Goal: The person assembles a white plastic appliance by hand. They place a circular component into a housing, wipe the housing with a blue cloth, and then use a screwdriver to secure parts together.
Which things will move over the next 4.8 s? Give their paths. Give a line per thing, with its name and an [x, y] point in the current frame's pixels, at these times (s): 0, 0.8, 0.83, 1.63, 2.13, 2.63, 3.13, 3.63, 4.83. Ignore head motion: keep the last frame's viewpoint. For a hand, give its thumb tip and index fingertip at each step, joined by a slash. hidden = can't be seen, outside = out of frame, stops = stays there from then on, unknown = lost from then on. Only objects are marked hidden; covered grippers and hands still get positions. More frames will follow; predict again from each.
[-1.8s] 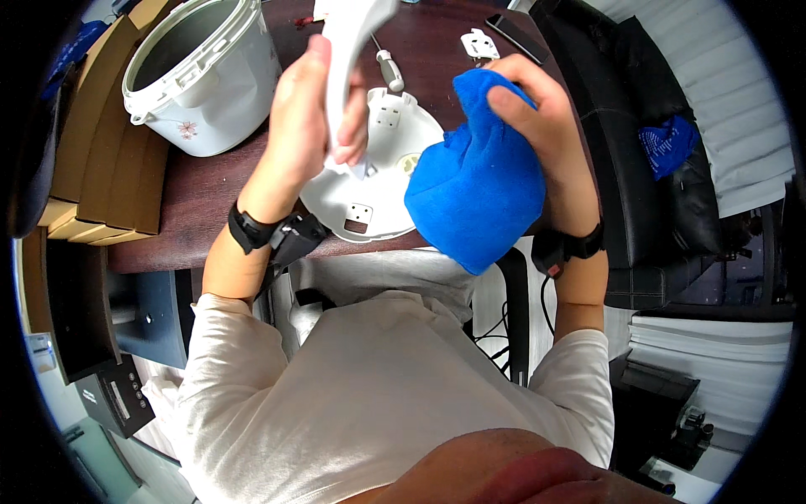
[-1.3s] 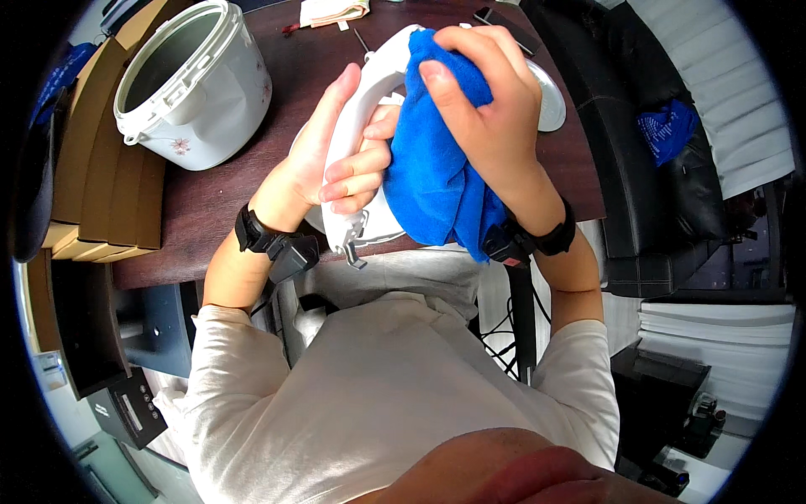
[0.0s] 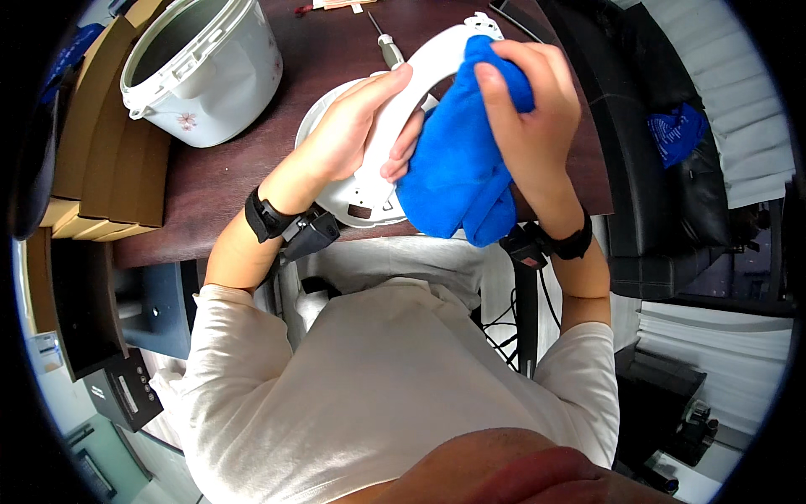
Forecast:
white curved plastic handle: [405, 91] [409, 89] [419, 97] [410, 103] [412, 94] [435, 81] [411, 77] [412, 78] [414, 110]
blue cloth: [461, 157] [439, 172] [451, 166] [444, 161] [444, 169] [470, 150] [437, 168] [434, 163] [449, 169]
left hand: [397, 58]/[423, 107] [394, 62]/[421, 109] [392, 61]/[417, 112] [406, 72]/[400, 135] [400, 60]/[429, 107] [417, 77]/[451, 72] [395, 64]/[424, 53] [383, 63]/[424, 48] [392, 71]/[418, 128]
right hand: [479, 70]/[493, 52] [442, 94]/[448, 71] [451, 90]/[458, 69] [449, 87]/[458, 63] [452, 97]/[466, 82] [480, 45]/[499, 30] [435, 94]/[447, 69] [433, 100]/[443, 77] [447, 93]/[450, 73]

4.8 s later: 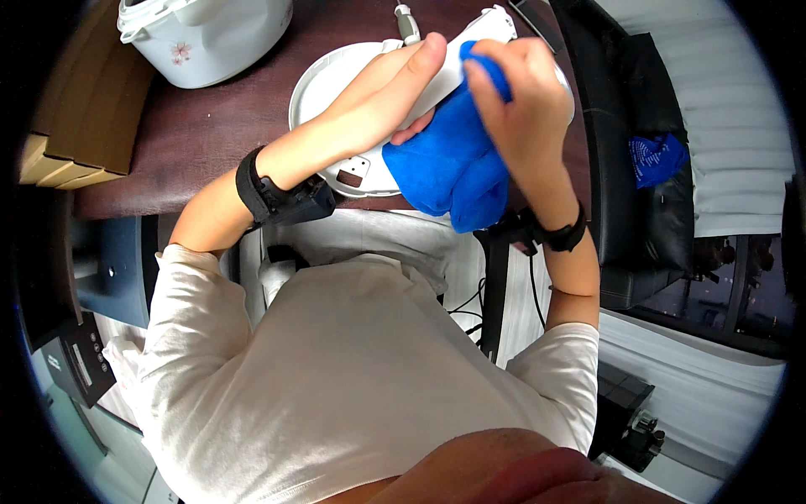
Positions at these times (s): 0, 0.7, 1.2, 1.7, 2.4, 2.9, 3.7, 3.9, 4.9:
white curved plastic handle: [441, 82] [428, 73] [420, 78] [419, 77] [427, 79] [432, 77] [427, 71] [434, 75] [424, 82]
blue cloth: [456, 149] [461, 141] [456, 142] [454, 145] [451, 156] [448, 159] [438, 157] [447, 154] [447, 158]
left hand: [436, 37]/[435, 101] [407, 3]/[463, 84] [423, 29]/[437, 90] [426, 47]/[437, 85] [433, 52]/[440, 92] [435, 49]/[435, 97] [433, 45]/[432, 100] [434, 44]/[427, 105] [439, 53]/[430, 110]
right hand: [469, 74]/[477, 55] [464, 57]/[479, 40] [471, 59]/[484, 43] [465, 57]/[478, 36] [464, 95]/[472, 66] [455, 105]/[461, 85] [447, 98]/[455, 76] [460, 98]/[474, 74] [460, 93]/[465, 73]

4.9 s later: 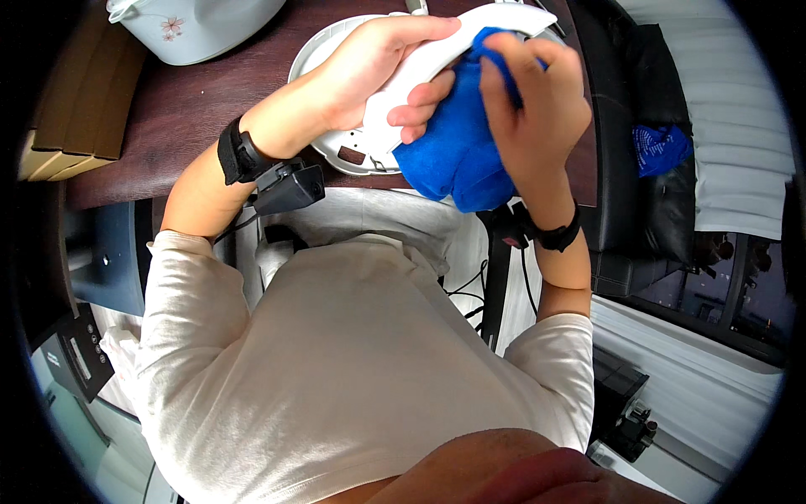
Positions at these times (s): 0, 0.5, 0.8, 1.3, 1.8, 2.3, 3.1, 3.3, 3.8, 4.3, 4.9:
white curved plastic handle: [437, 54] [433, 54] [431, 54] [432, 53] [452, 64] [468, 48] [421, 22] [419, 29] [432, 43] [457, 33] [441, 29]
blue cloth: [458, 136] [457, 134] [450, 142] [472, 121] [478, 130] [476, 132] [417, 138] [433, 123] [445, 132] [471, 113] [458, 119]
left hand: [454, 24]/[443, 83] [445, 15]/[454, 70] [444, 20]/[460, 68] [448, 16]/[461, 76] [470, 27]/[484, 57] [484, 54]/[498, 48] outside/[450, 5] outside [410, 7]/[437, 18] [444, 24]/[455, 28] outside/[464, 35]
right hand: [475, 68]/[481, 47] [464, 68]/[470, 44] [457, 76]/[456, 55] [495, 44]/[506, 20] [489, 52]/[507, 20] [516, 47]/[525, 17] [387, 90]/[406, 63] [440, 22]/[451, 5] [447, 44]/[452, 25] [495, 0]/outside [469, 10]/[483, 0]

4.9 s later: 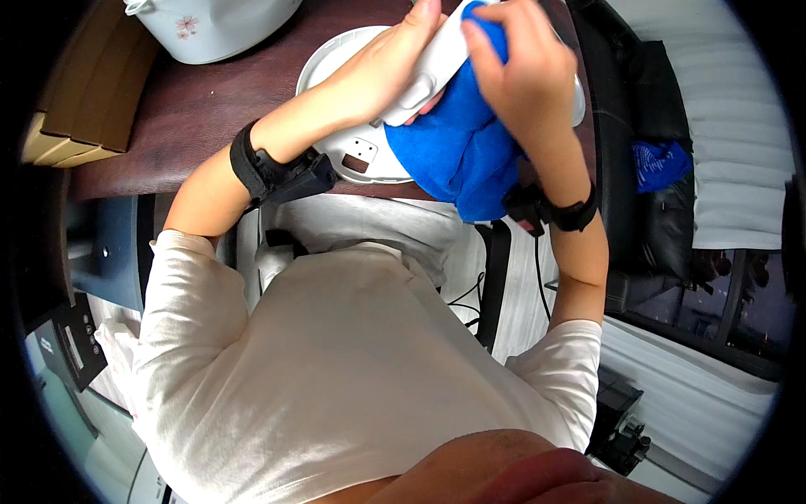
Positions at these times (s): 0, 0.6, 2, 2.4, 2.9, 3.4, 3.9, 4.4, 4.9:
white curved plastic handle: [448, 44] [440, 21] [454, 28] [460, 48] [459, 11] [477, 74] [455, 44] [458, 48] [455, 40]
blue cloth: [461, 132] [436, 152] [442, 153] [473, 123] [440, 148] [511, 116] [520, 98] [489, 106] [480, 122]
left hand: outside/[470, 50] outside/[458, 44] outside/[459, 52] [456, 15]/[431, 98] outside/[455, 55] [486, 120]/[479, 111] [455, 77]/[446, 64] [435, 73]/[426, 58] [435, 64]/[429, 47]
right hand: [476, 26]/[489, 17] [438, 150]/[439, 133] [422, 67]/[440, 54] outside [421, 54]/[438, 40] outside [580, 3]/outside outside [478, 23]/[487, 2]

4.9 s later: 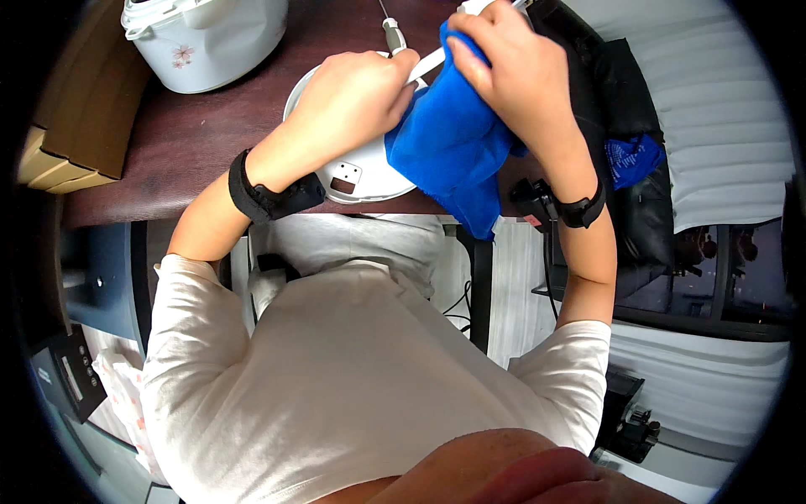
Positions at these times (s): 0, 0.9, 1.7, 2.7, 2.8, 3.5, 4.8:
white curved plastic handle: [426, 64] [487, 46] [456, 49] [473, 49] [469, 60] [469, 77] [466, 92]
blue cloth: [453, 136] [469, 132] [472, 127] [496, 119] [498, 125] [500, 133] [520, 133]
left hand: [409, 88]/[403, 72] [478, 70]/[464, 53] [477, 12]/[497, 30] outside/[522, 47] [496, 2]/[519, 49] [507, 18]/[537, 53] [506, 56]/[510, 92]
right hand: [446, 48]/[453, 28] [510, 43]/[511, 35] [474, 61]/[492, 37] [531, 67]/[546, 49] [533, 68]/[550, 51] [516, 73]/[531, 46] [567, 63]/[575, 43]

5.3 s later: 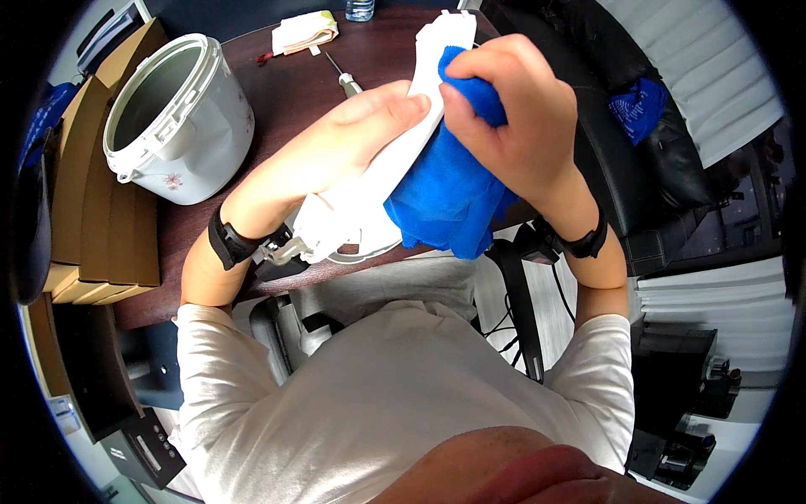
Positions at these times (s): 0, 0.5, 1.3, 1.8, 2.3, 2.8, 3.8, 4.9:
white curved plastic handle: [403, 145] [394, 147] [380, 145] [396, 122] [392, 114] [383, 117] [366, 93] [370, 122]
blue cloth: [448, 174] [437, 178] [402, 205] [434, 154] [459, 123] [470, 133] [383, 210] [405, 170]
left hand: [424, 94]/[448, 106] [419, 82]/[447, 85] [414, 80]/[436, 90] [416, 89]/[425, 91] [411, 63]/[432, 65] [394, 44]/[459, 83] [368, 30]/[404, 53] [348, 42]/[399, 49]
right hand: [442, 86]/[456, 66] [421, 94]/[432, 71] [394, 147]/[395, 127] [467, 28]/[479, 20] [517, 28]/[539, 13] [533, 37]/[571, 21] [398, 203]/[358, 188] [380, 109]/[365, 82]

